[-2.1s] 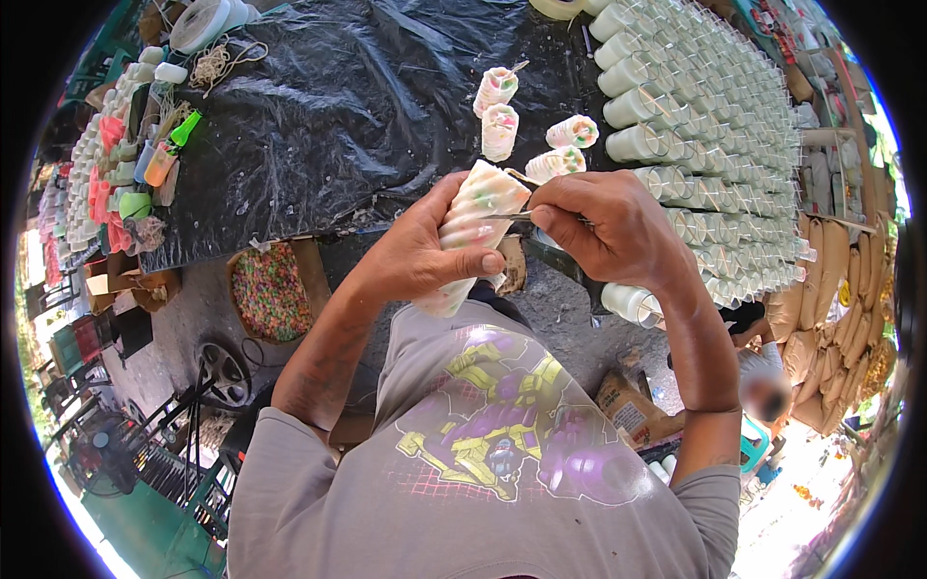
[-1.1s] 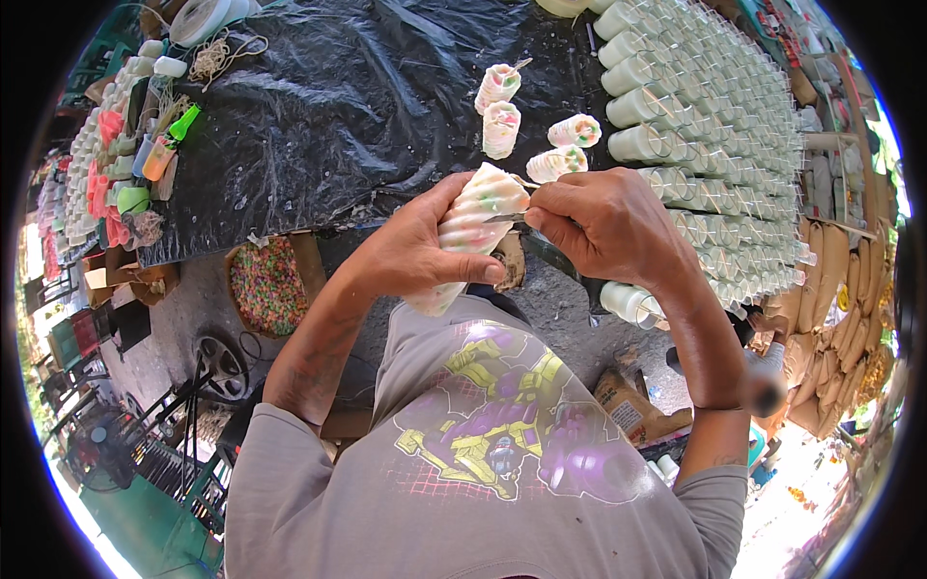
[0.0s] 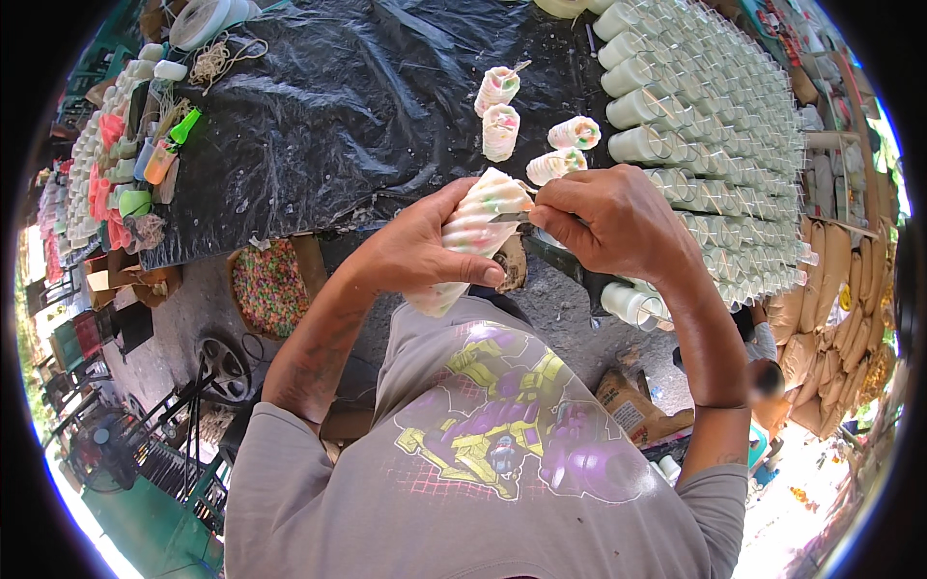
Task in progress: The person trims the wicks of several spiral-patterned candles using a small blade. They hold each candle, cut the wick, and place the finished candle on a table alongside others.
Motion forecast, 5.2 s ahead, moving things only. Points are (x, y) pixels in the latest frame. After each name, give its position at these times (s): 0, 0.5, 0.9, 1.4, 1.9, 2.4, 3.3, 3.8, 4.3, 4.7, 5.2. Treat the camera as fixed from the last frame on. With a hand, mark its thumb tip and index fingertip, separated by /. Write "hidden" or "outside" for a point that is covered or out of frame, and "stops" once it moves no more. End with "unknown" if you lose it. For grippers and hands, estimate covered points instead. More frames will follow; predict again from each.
white spiral candle with colored flecks: (471, 234) (468, 238) (464, 234) (464, 233) (467, 231) (471, 231) (468, 236) (469, 241) (418, 232) (378, 238) (374, 245)
small metal blade: (516, 217) (509, 220) (517, 219) (502, 221) (504, 220) (520, 197) (527, 221) (528, 225) (476, 190) (433, 185) (413, 187)
left hand: (505, 280)/(504, 192) (502, 279)/(502, 198) (493, 284)/(499, 193) (496, 279)/(499, 197) (498, 275)/(502, 194) (503, 282)/(504, 189) (498, 290)/(506, 192) (497, 288)/(502, 202) (442, 255)/(454, 207) (394, 258)/(412, 207) (353, 218)/(401, 205)
right hand: (533, 215)/(552, 212) (526, 223)/(548, 223) (532, 225)/(545, 224) (516, 224)/(529, 222) (517, 223)/(532, 219) (537, 203)/(557, 201) (540, 225)/(557, 219) (530, 233)/(553, 228) (482, 193)/(507, 196) (435, 185)/(458, 189) (422, 193)/(444, 195)

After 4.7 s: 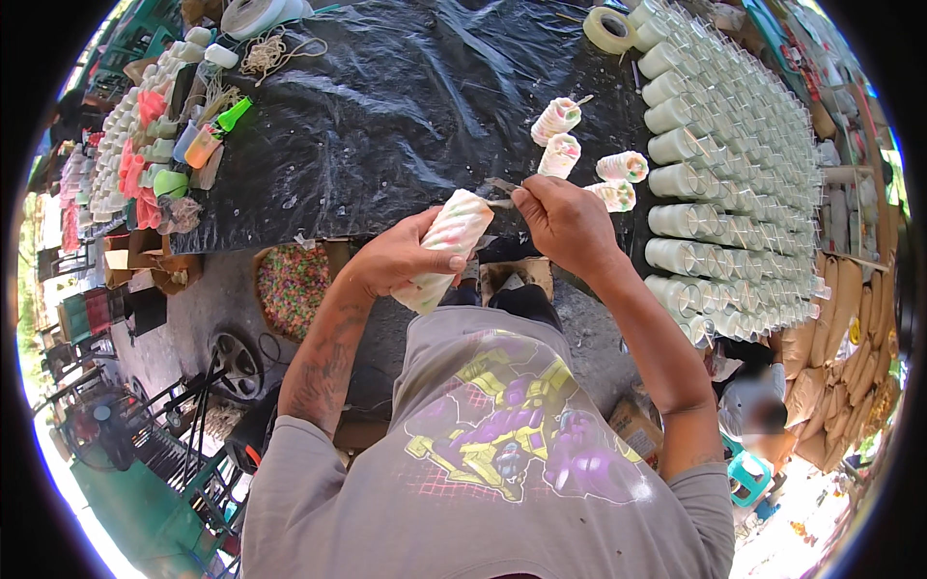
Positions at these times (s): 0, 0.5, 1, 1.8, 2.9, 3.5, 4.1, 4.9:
white spiral candle with colored flecks: (446, 248) (451, 254) (450, 202) (426, 174) (451, 162) (462, 185) (468, 187) (470, 186)
small metal blade: (503, 203) (485, 202) (486, 254) (481, 232) (517, 165) (505, 145) (485, 165) (490, 171)
left hand: (466, 267)/(477, 222) (433, 224)/(469, 218) (409, 174)/(444, 173) (384, 152)/(395, 146) (398, 146)/(426, 135) (416, 165)/(448, 150) (431, 173)/(432, 139) (499, 193)/(449, 157)
right hand: (506, 203)/(525, 208) (495, 209)/(512, 213) (500, 259)/(512, 256) (495, 238)/(509, 240) (518, 182)/(524, 179) (515, 162)/(522, 156) (505, 171)/(513, 167) (511, 171)/(519, 169)

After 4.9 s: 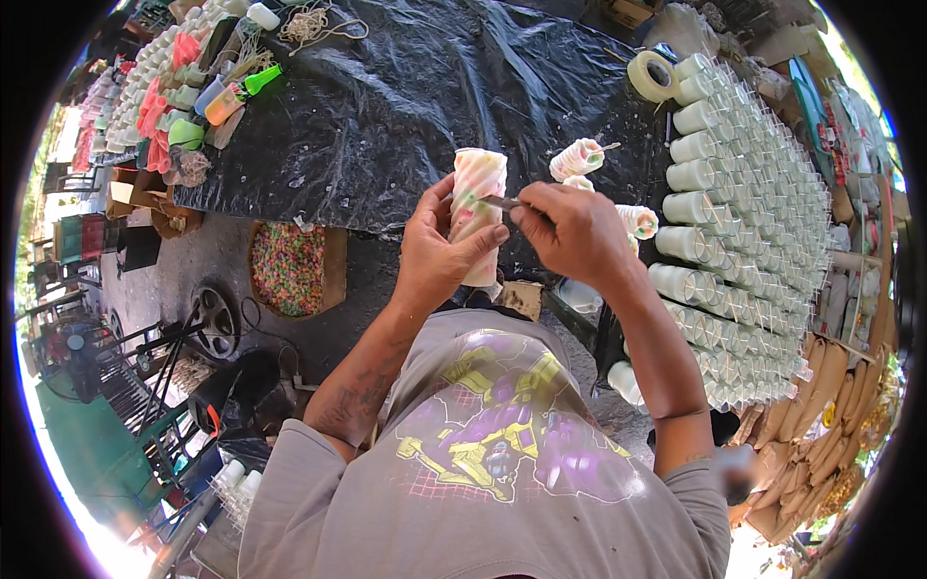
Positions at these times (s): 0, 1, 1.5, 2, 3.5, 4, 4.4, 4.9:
white spiral candle with colored flecks: (477, 214) (529, 133) (649, 143) (655, 176) stops
white spiral candle with colored flecks: (577, 159) (577, 159) (577, 159) (577, 159) (561, 153) (560, 158) (563, 178) (572, 218)
small metal blade: (500, 203) (647, 236) (671, 320) (670, 315) (588, 160) (589, 164) (590, 191) (597, 236)
left hand: (504, 227)/(462, 177) (538, 149)/(521, 116) (638, 152)/(645, 118) (636, 192)/(669, 159) (505, 129)/(536, 137) (510, 140)/(531, 134) (525, 155)/(543, 151) (565, 266)/(561, 203)
right hand: (521, 208)/(530, 206) (642, 245)/(640, 249) (665, 324)/(660, 325) (665, 319)/(659, 319) (590, 178)/(596, 160) (593, 188)/(598, 184) (592, 210)/(606, 204) (602, 253)/(629, 237)

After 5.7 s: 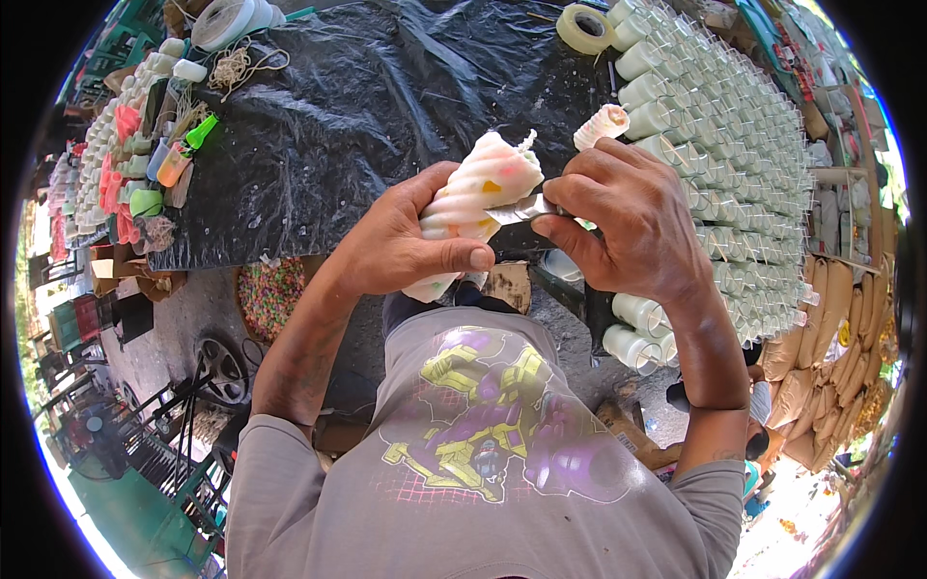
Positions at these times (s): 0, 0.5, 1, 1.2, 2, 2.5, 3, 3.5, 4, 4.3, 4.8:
white spiral candle with colored flecks: (471, 207) (464, 214) (456, 221) (454, 225) (449, 228) (448, 224) (450, 219) stops
small metal blade: (523, 210) (515, 211) (524, 196) (519, 208) (516, 219) (473, 247) (498, 225) (482, 242) (501, 237) (498, 241) (503, 219)
left hand: (494, 260)/(489, 185) (489, 265)/(485, 194) (479, 255)/(481, 204) (477, 259)/(480, 207) (475, 281)/(463, 201) (473, 283)/(460, 194) (475, 275)/(457, 191) (468, 285)/(460, 189) (467, 289)/(459, 181) (464, 286)/(450, 178) (466, 286)/(449, 180)
right hand: (536, 227)/(558, 202) (525, 231)/(549, 206) (525, 220)/(554, 200) (524, 229)/(550, 208) (519, 235)/(542, 222) (492, 262)/(507, 246) (502, 240)/(520, 229) (501, 253)/(514, 238) (507, 248)/(521, 239) (507, 253)/(526, 247) (508, 235)/(526, 228)

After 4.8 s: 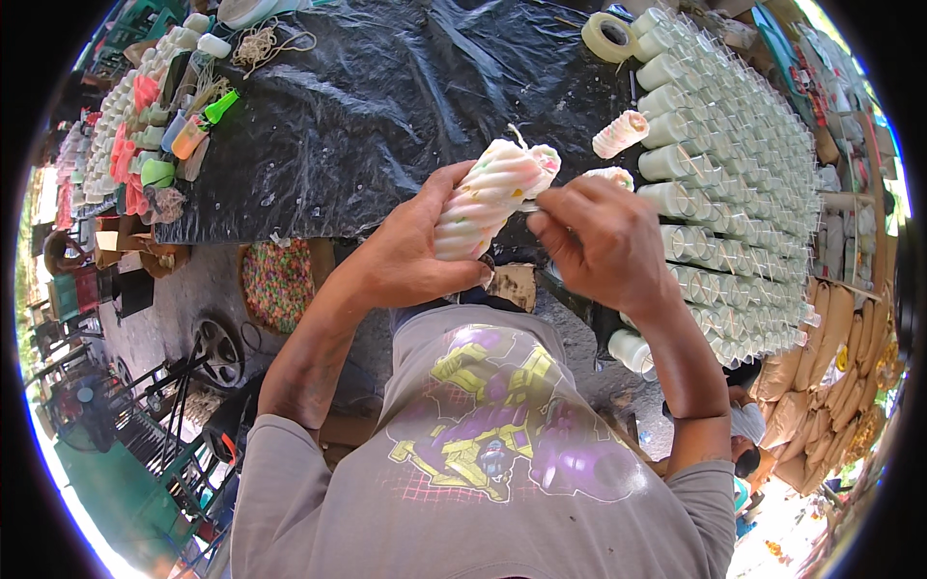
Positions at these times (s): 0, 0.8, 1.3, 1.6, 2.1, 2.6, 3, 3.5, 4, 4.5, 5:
white spiral candle with colored flecks: (482, 207) (486, 205) (470, 203) (459, 193) (451, 180) (438, 178) (422, 167) (408, 162) (402, 159) (402, 160) (413, 163)
small metal blade: (529, 207) (537, 200) (485, 253) (469, 269) (462, 249) (489, 218) (487, 212) (480, 214) (451, 260) (457, 233) (467, 192)
left hand: (487, 271)/(475, 167) (493, 267)/(486, 175) (409, 160)/(482, 169) (382, 148)/(468, 159) (386, 150)/(456, 151) (376, 155)/(436, 144) (365, 160)/(409, 130) (350, 160)/(394, 129) (347, 157)/(400, 136) (360, 158)/(402, 132) (365, 158)/(413, 129)
right hand: (533, 223)/(550, 218) (526, 230)/(549, 230) (495, 257)/(518, 256) (487, 268)/(509, 271) (489, 254)/(505, 254) (499, 236)/(518, 240) (494, 240)/(513, 246) (491, 231)/(507, 238) (480, 265)/(494, 271) (475, 252)/(491, 256) (477, 217)/(492, 222)

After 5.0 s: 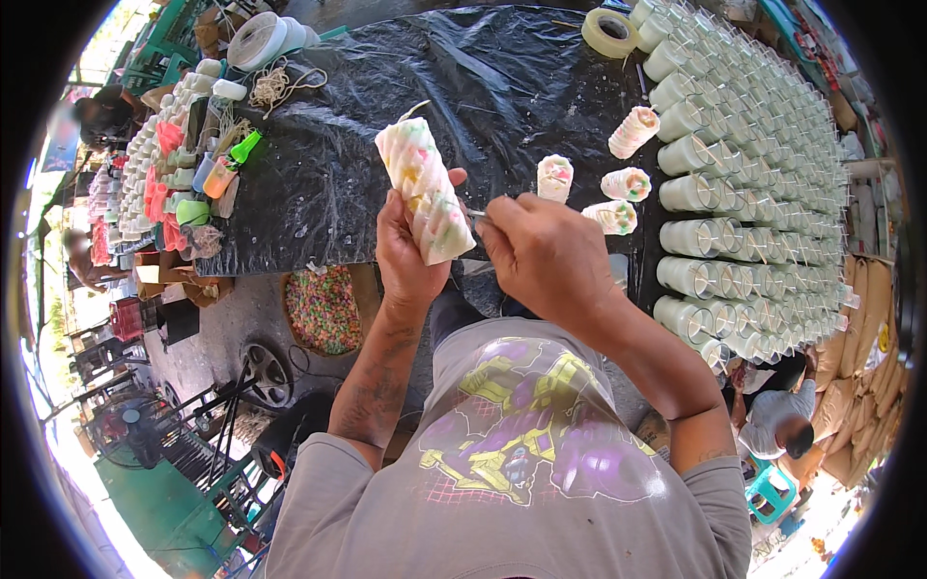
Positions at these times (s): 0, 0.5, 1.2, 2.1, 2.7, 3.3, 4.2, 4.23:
white spiral candle with colored flecks: (426, 190) (427, 195) (435, 196) (449, 205) (446, 201) (435, 198) (424, 201) (423, 203)
small metal blade: (475, 214) (480, 175) (464, 222) (495, 211) (489, 221) (469, 276) (485, 261) (491, 249)
left hand: (380, 190)/(422, 157) (377, 191)/(439, 170) (395, 194)/(427, 163) (403, 195)/(452, 176) (402, 195)/(440, 175) (383, 197)/(438, 177) (373, 199)/(424, 173) (372, 199)/(422, 173)
right hand: (487, 237)/(502, 240) (494, 192)/(513, 200) (485, 224)/(497, 227) (510, 234)/(518, 231) (503, 241)/(514, 245) (495, 277)/(507, 279) (500, 279)/(511, 282) (503, 266)/(515, 270)

